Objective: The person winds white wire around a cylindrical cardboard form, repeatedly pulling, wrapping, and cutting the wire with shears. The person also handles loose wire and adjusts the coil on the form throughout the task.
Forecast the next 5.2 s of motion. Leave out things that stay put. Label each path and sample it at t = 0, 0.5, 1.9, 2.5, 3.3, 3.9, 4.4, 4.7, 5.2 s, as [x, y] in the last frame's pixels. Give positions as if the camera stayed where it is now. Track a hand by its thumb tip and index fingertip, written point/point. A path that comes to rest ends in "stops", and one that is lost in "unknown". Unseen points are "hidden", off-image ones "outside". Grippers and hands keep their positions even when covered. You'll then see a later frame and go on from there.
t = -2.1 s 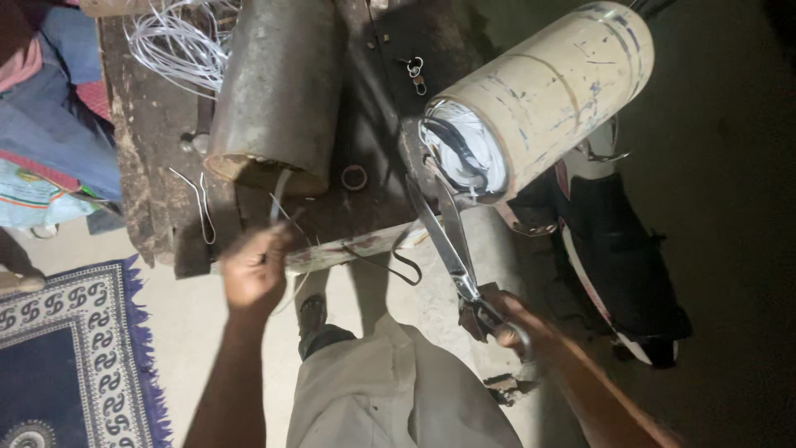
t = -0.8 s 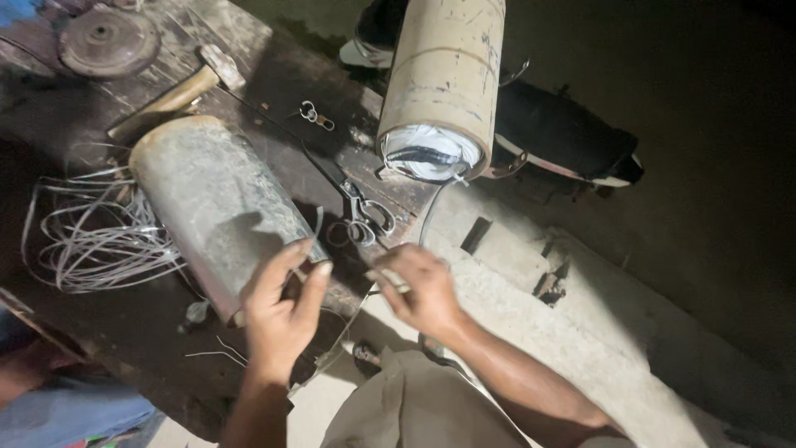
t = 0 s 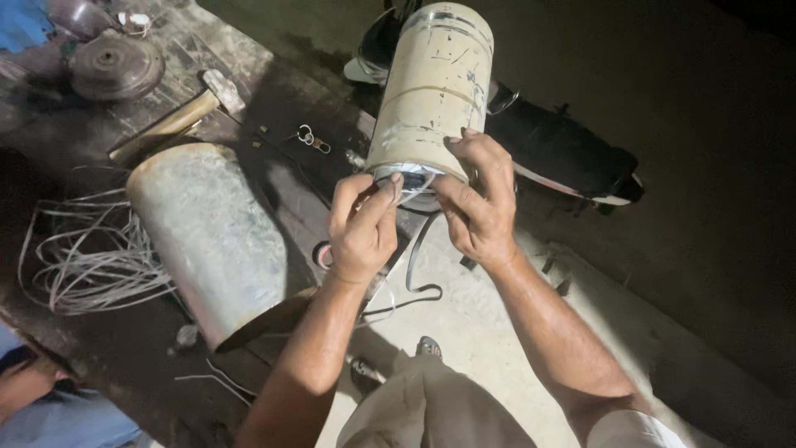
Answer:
length of flat white wire: [408, 197] [390, 197] [382, 199] [381, 198] [362, 203] [391, 202] [354, 286] [347, 285] [415, 190]
left hand: [393, 192]/[394, 184] [391, 201]/[381, 194] [380, 213]/[371, 198] [375, 206]/[371, 192] [376, 207]/[367, 187] [376, 208]/[381, 189] [386, 198]/[384, 154] [387, 196]/[379, 165] [380, 204]/[407, 189]
right hand: [430, 198]/[435, 183] [437, 193]/[427, 179] [445, 190]/[437, 183] [446, 195]/[433, 185] [397, 234]/[437, 175] [396, 209]/[445, 176] [400, 211]/[447, 178] [400, 214]/[450, 179] [404, 219]/[445, 182]

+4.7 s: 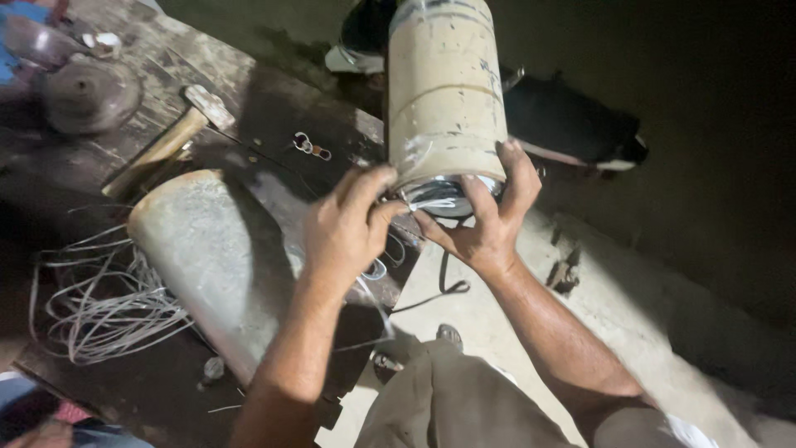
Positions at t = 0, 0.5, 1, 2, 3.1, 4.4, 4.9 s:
length of flat white wire: [376, 299] [435, 191] [445, 191] [445, 289] [469, 241] [349, 376] [350, 376]
bent wire loop needle: [228, 408] [228, 408] [228, 408] [228, 408] [228, 408] [228, 408] [288, 418]
left hand: [404, 200]/[392, 169] [398, 210]/[428, 194] [407, 209]/[432, 192] [436, 310]/[444, 335] [463, 262]/[470, 246] [329, 383]/[298, 366] [313, 411]/[309, 387]
right hand: [418, 215]/[472, 176] [423, 221]/[468, 180] [449, 197]/[470, 172] [446, 306]/[436, 310] [474, 263]/[468, 266] [375, 376]/[370, 372] [371, 378]/[368, 373]

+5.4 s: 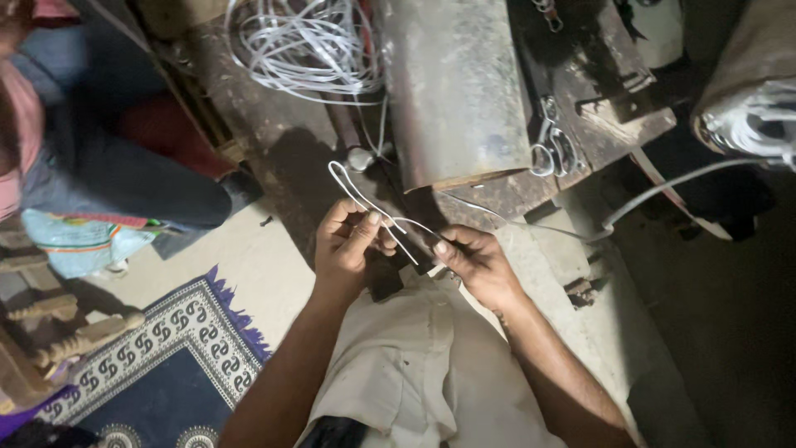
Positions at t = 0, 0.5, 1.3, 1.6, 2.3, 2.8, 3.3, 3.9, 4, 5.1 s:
length of flat white wire: [418, 225] [424, 211] [443, 247] [421, 266] [435, 220] [460, 231] [432, 124] [480, 197] [472, 200] [465, 199]
bent wire loop needle: [364, 205] [391, 214] [427, 239] [450, 249] [506, 272] [474, 256] [616, 285] [436, 302] [447, 321] hidden
left hand: [372, 217]/[372, 215] [401, 230]/[404, 223] [417, 242]/[425, 245] [418, 245]/[405, 255] [381, 226]/[378, 238] [432, 229]/[433, 229] [376, 144]/[372, 169] [430, 200]/[408, 225] [424, 202]/[404, 227] [426, 155]/[424, 176]
right hand: [437, 246]/[432, 251] [427, 242]/[433, 234] [430, 257]/[433, 227] [436, 272]/[426, 241] [511, 271]/[509, 252] [509, 254]/[506, 238] [611, 277]/[607, 266] [457, 294]/[450, 288] [475, 309]/[461, 304] [492, 254]/[487, 250]

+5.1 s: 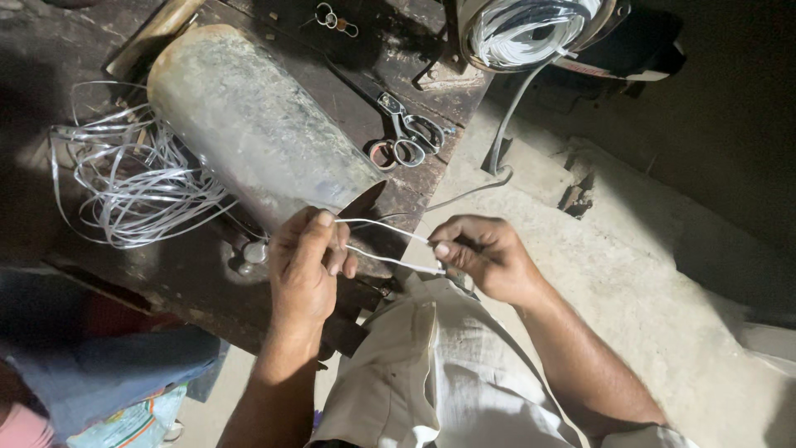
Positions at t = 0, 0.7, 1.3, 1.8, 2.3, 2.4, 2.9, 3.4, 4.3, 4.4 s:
length of flat white wire: [383, 225] [381, 225] [396, 245] [423, 238] [453, 240] [457, 240] [485, 254] [490, 250] [455, 232] [456, 223]
bent wire loop needle: hidden [414, 278] [457, 250] [463, 257] [470, 240] [472, 240] [437, 229] [452, 212] [450, 188] [451, 180]
left hand: [323, 218]/[333, 235] [331, 221]/[341, 245] [349, 243]/[352, 243] [387, 242]/[386, 247] [415, 245]/[409, 260] [419, 245]/[414, 255] [424, 234]/[437, 222] [458, 217]/[469, 190] [456, 149]/[452, 148] [458, 142]/[453, 141]
right hand: [440, 250]/[436, 249] [437, 275]/[431, 243] [438, 282]/[435, 270] [459, 270]/[452, 244] [492, 258]/[483, 241] [498, 257]/[489, 248] [498, 270]/[490, 274] [503, 268]/[489, 273] [463, 259]/[453, 260] [468, 252]/[455, 253]

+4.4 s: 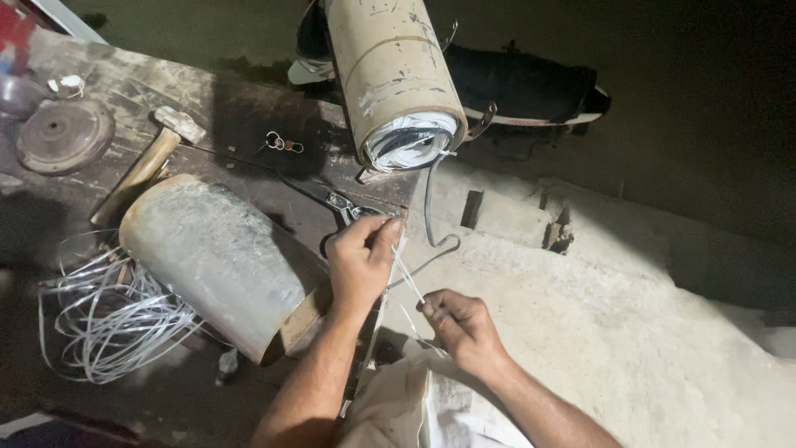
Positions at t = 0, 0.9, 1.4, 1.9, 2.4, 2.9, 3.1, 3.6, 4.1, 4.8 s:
length of flat white wire: [413, 289] [443, 221] [446, 225] [445, 244] [444, 249] [435, 232] [420, 224] [407, 215] [330, 236] hidden
bent wire loop needle: [397, 254] [408, 191] [413, 192] [416, 193] [424, 204] [414, 204] [403, 209] [394, 208] [388, 176] hidden
left hand: [396, 222]/[393, 221] [418, 183]/[422, 210] [421, 178]/[425, 207] [416, 179]/[424, 205] [417, 180]/[428, 204] [415, 175]/[419, 199] [410, 177]/[406, 193] [404, 170]/[399, 175] [400, 177]/[400, 183] [435, 167]/[412, 158]
right hand: [432, 311]/[422, 314] [458, 235]/[453, 238] [455, 233]/[449, 233] [454, 245]/[450, 229] [453, 237]/[451, 225] [441, 233]/[437, 227] [426, 232]/[419, 230] [404, 232]/[405, 234] [405, 214]/[400, 210] [404, 214]/[397, 211]

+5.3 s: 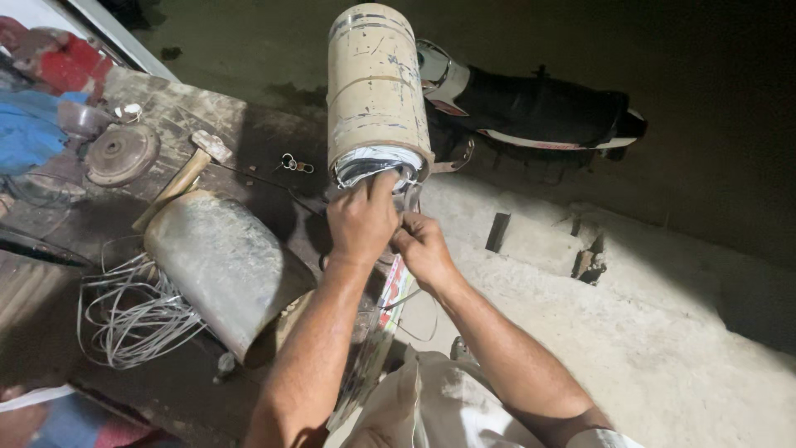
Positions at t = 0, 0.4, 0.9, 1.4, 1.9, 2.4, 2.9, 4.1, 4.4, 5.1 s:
length of flat white wire: hidden [389, 221] [408, 265] [399, 238] [443, 272] [433, 284] [443, 273] [497, 257] [490, 309] [407, 251]
bent wire loop needle: hidden [383, 201] [364, 220] stops
tangled bundle of white wire: [137, 314] [137, 314] [137, 314] [137, 314] [137, 314] [137, 314] [137, 314] [54, 247] [109, 263] [94, 260]
left hand: [384, 186]/[391, 175] [378, 199]/[382, 181] [399, 266]/[397, 253] [357, 239]/[380, 246] [373, 260]/[383, 269] [366, 262]/[370, 257] [399, 296]/[392, 259] [42, 207]/[40, 195] [131, 288]/[143, 245] [403, 258]/[406, 251]
right hand: [389, 233]/[385, 235] [394, 233]/[395, 227] [409, 272]/[405, 258] [422, 245]/[429, 241] [482, 308]/[469, 299] [459, 248]/[456, 255] [480, 237]/[474, 227] [527, 266]/[527, 262] [562, 275]/[565, 267] [410, 259]/[410, 241]

